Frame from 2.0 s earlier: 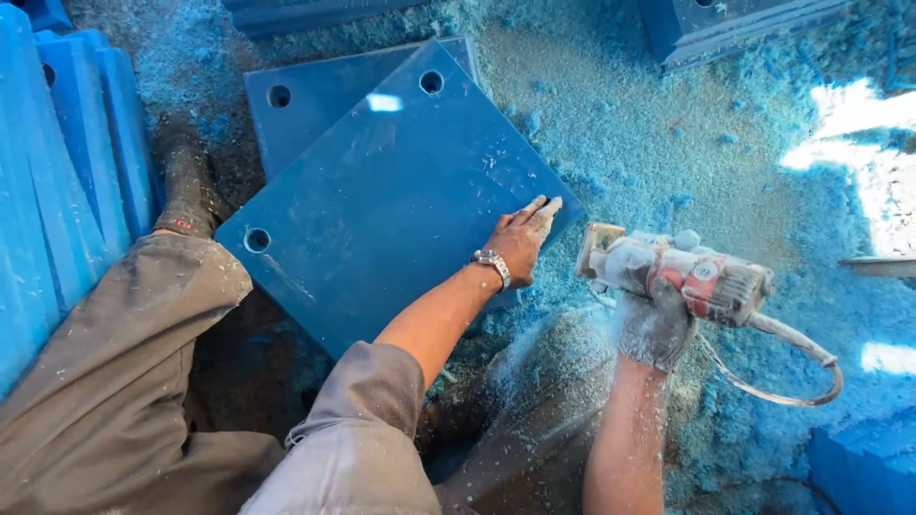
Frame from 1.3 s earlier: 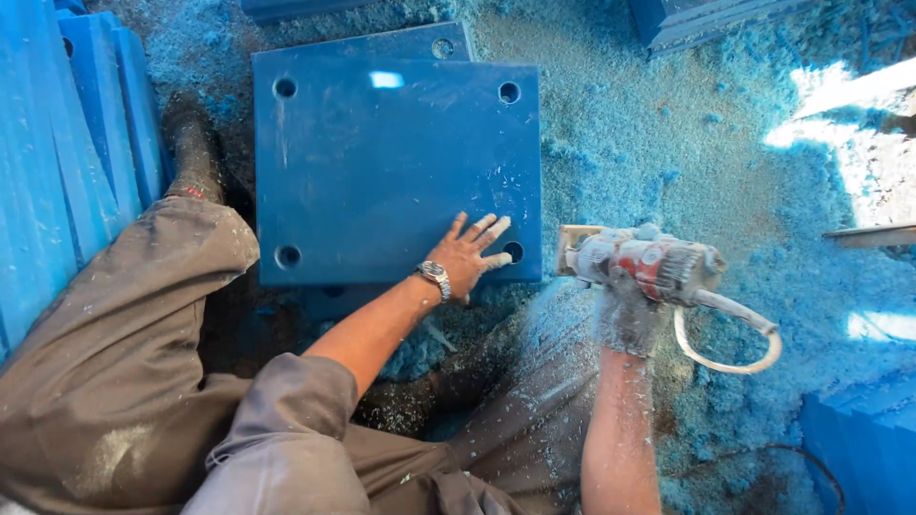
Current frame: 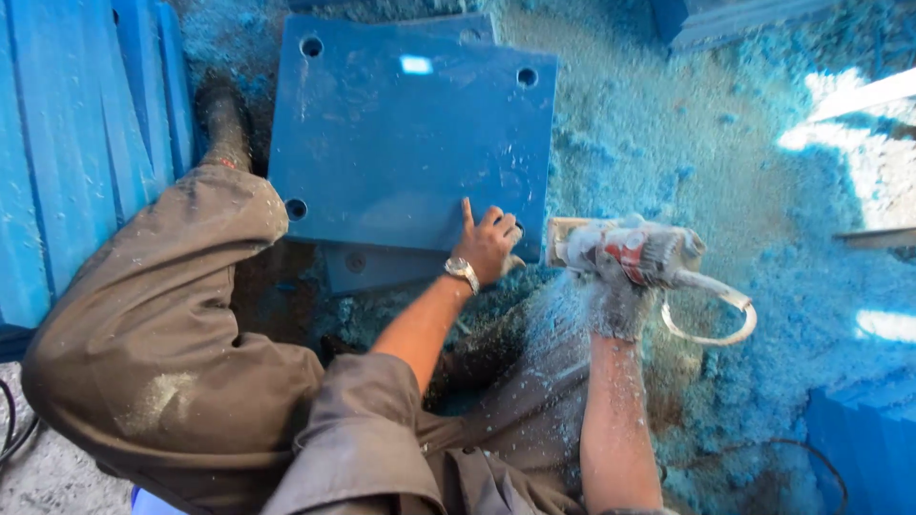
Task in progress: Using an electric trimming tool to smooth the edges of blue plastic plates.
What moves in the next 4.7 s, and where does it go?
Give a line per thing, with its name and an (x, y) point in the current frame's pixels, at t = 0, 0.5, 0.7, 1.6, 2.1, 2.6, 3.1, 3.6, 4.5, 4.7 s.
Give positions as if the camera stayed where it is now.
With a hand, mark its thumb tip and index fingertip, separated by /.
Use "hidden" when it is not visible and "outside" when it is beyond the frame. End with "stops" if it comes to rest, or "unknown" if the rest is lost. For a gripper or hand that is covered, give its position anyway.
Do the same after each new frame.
corded electric trimmer: (627, 250) (592, 254) (586, 254) (581, 252) (586, 251) (588, 250) (592, 251) (588, 246) (589, 235) (590, 234)
left hand: (521, 266)/(516, 236) (515, 270)/(524, 220) (525, 287)/(536, 221) (539, 278)/(534, 230) (545, 275)/(537, 227) (547, 276)/(537, 228) (547, 276)/(535, 223) (546, 269)/(517, 224) (544, 260)/(518, 225) (544, 261)/(519, 224)
right hand: (594, 260)/(631, 230) (558, 266)/(597, 237) (552, 266)/(592, 236) (549, 261)/(567, 235) (551, 261)/(566, 237) (552, 253)/(582, 228) (551, 254)/(579, 232) (553, 253)/(580, 231) (547, 244)/(574, 223) (547, 238)/(572, 217)

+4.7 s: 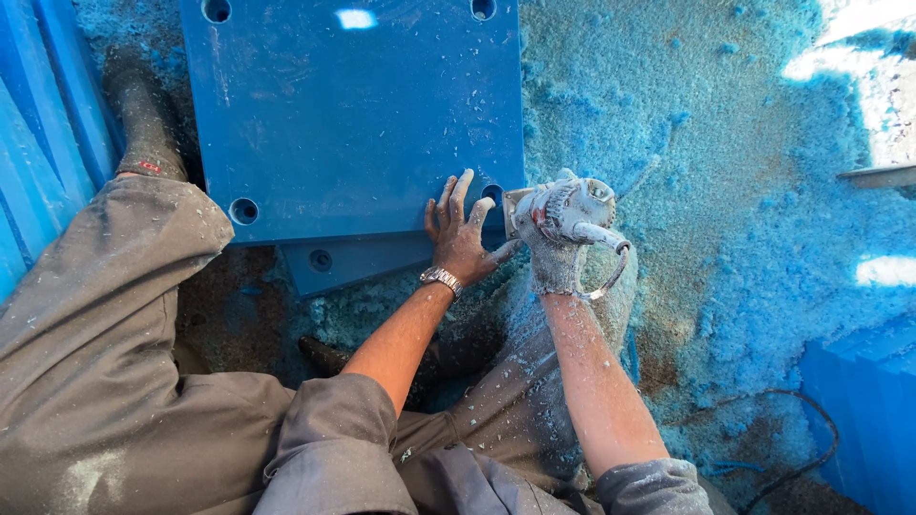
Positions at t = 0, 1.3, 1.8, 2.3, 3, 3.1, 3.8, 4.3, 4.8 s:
corded electric trimmer: (564, 210) (564, 193) (565, 186) (567, 175) (566, 161) (567, 157) (567, 144) (566, 132) (567, 122)
right hand: (519, 219)/(544, 194) (518, 200)/(545, 172) (519, 193)/(551, 164) (519, 184)/(543, 159) (520, 171)/(544, 148) (520, 170)/(545, 146) (518, 159)/(542, 136) (519, 149)/(542, 131) (518, 140)/(546, 117)

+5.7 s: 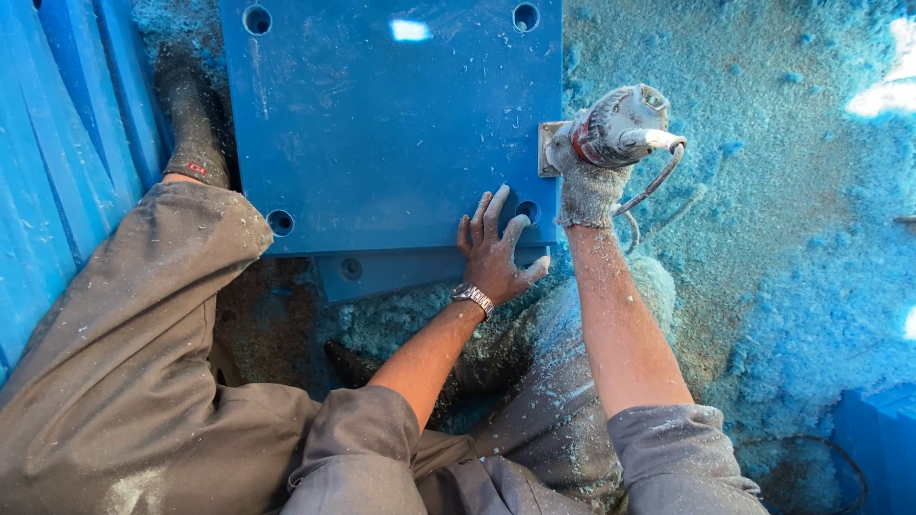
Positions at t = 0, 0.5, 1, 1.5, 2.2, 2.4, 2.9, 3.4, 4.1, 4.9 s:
corded electric trimmer: (611, 132) (611, 120) (613, 110) (614, 98) (615, 85) (617, 81) (617, 71) (619, 58) (619, 43) (621, 30)
right hand: (559, 143)/(597, 121) (559, 134)/(595, 114) (561, 124)/(605, 105) (561, 113)/(600, 94) (561, 101)/(605, 82) (561, 96)/(603, 78) (563, 85)/(607, 68) (564, 75)/(608, 59) (563, 64)/(602, 46) (566, 51)/(614, 30)

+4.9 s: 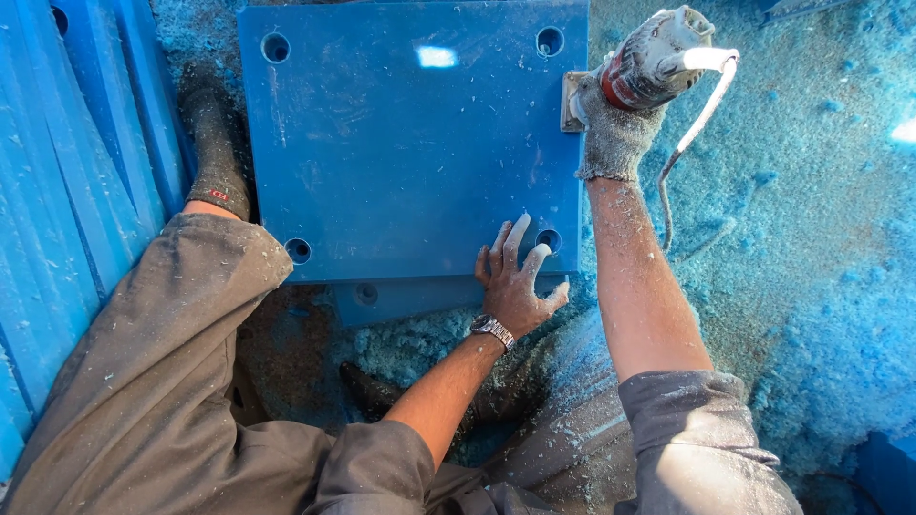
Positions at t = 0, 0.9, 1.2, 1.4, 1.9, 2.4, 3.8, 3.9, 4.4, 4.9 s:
blue plastic plate with four corner holes: (418, 145) (416, 153) (414, 193) (414, 240) (415, 257) stops
corded electric trimmer: (646, 69) (650, 129) (647, 201) (624, 242) (621, 248) (630, 232) (633, 206) (635, 205) (635, 195) (639, 187)
left hand: (565, 288)/(547, 253) (577, 291)/(559, 256) (568, 343)/(547, 308) (564, 379)/(546, 346) (548, 316)/(532, 288) (519, 233)/(512, 127) (519, 218)/(516, 120) stops
right hand: (587, 88)/(637, 67) (594, 146)/(629, 120) (597, 210)/(632, 182) (576, 248)/(606, 224) (572, 261)/(599, 235) (576, 237)/(604, 213) (577, 214)/(613, 185) (579, 212)/(614, 183) (578, 205)/(613, 177) (584, 197)/(623, 171)

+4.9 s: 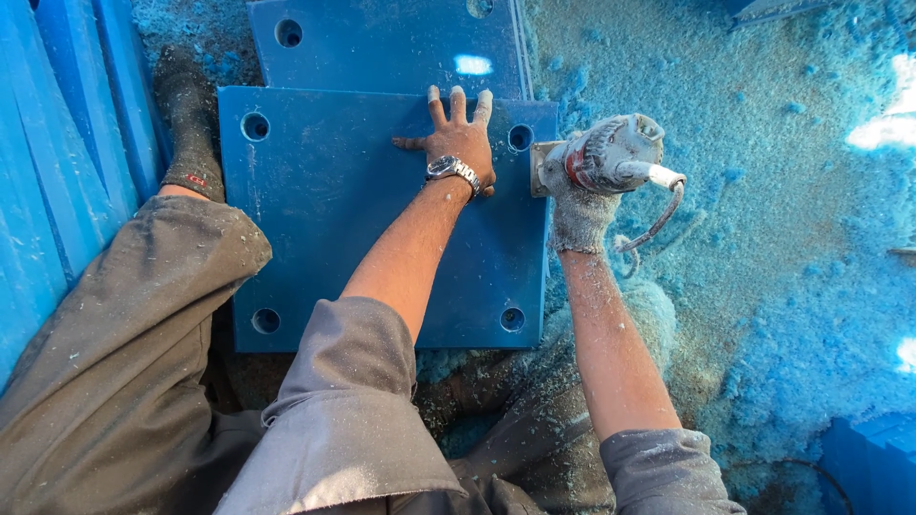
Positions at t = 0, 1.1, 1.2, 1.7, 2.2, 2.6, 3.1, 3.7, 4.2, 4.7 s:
corded electric trimmer: (604, 157) (607, 140) (608, 137) (609, 128) (609, 117) (610, 112) (610, 105) (607, 94) (606, 88) (609, 83)
right hand: (552, 168)/(589, 144) (554, 152)/(595, 130) (554, 150)/(595, 127) (554, 140)/(599, 120) (555, 131)/(594, 109) (557, 128)/(592, 108) (557, 119)/(597, 99) (555, 111)/(595, 88) (553, 104)/(599, 82) (555, 100)/(612, 75)

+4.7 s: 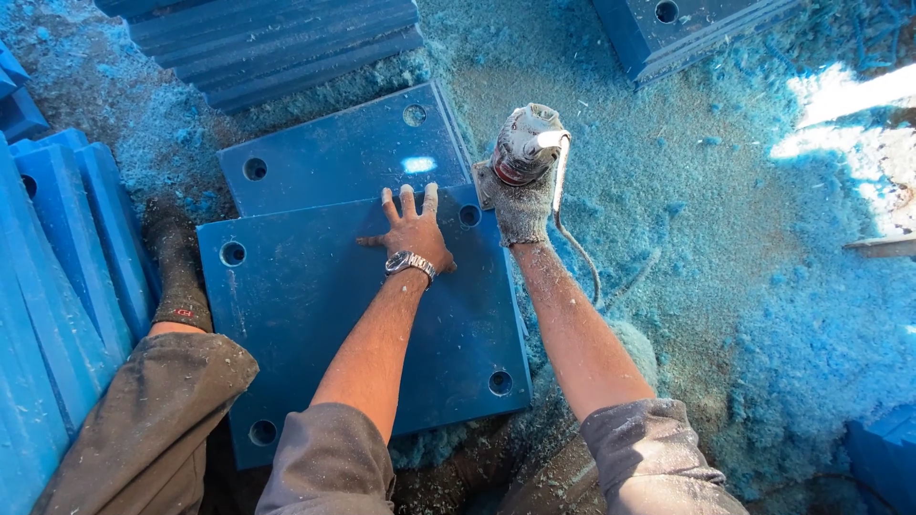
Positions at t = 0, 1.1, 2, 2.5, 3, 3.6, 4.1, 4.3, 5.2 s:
blue plastic plate with four corner holes: (366, 320) (366, 320) (366, 320) (366, 320) (360, 325) (371, 300) (376, 264) stops
corded electric trimmer: (524, 152) (527, 162) (529, 156) (543, 146) (627, 270) (645, 287) (649, 321) (640, 339) (556, 397)
left hand: (453, 269)/(434, 184) (452, 269)/(434, 184) (455, 267)/(435, 183) (455, 267)/(435, 183) (479, 264)/(465, 228) (516, 276)/(500, 223) (527, 334)/(536, 274) (496, 373)/(518, 321) (507, 423)/(494, 362)
right hand: (482, 174)/(526, 144) (486, 187)/(524, 156) (488, 178)/(518, 154) (507, 155)/(531, 135) (614, 276)/(635, 240) (640, 293)/(656, 259) (629, 333)/(672, 292) (612, 354)/(656, 316) (522, 424)/(550, 376)

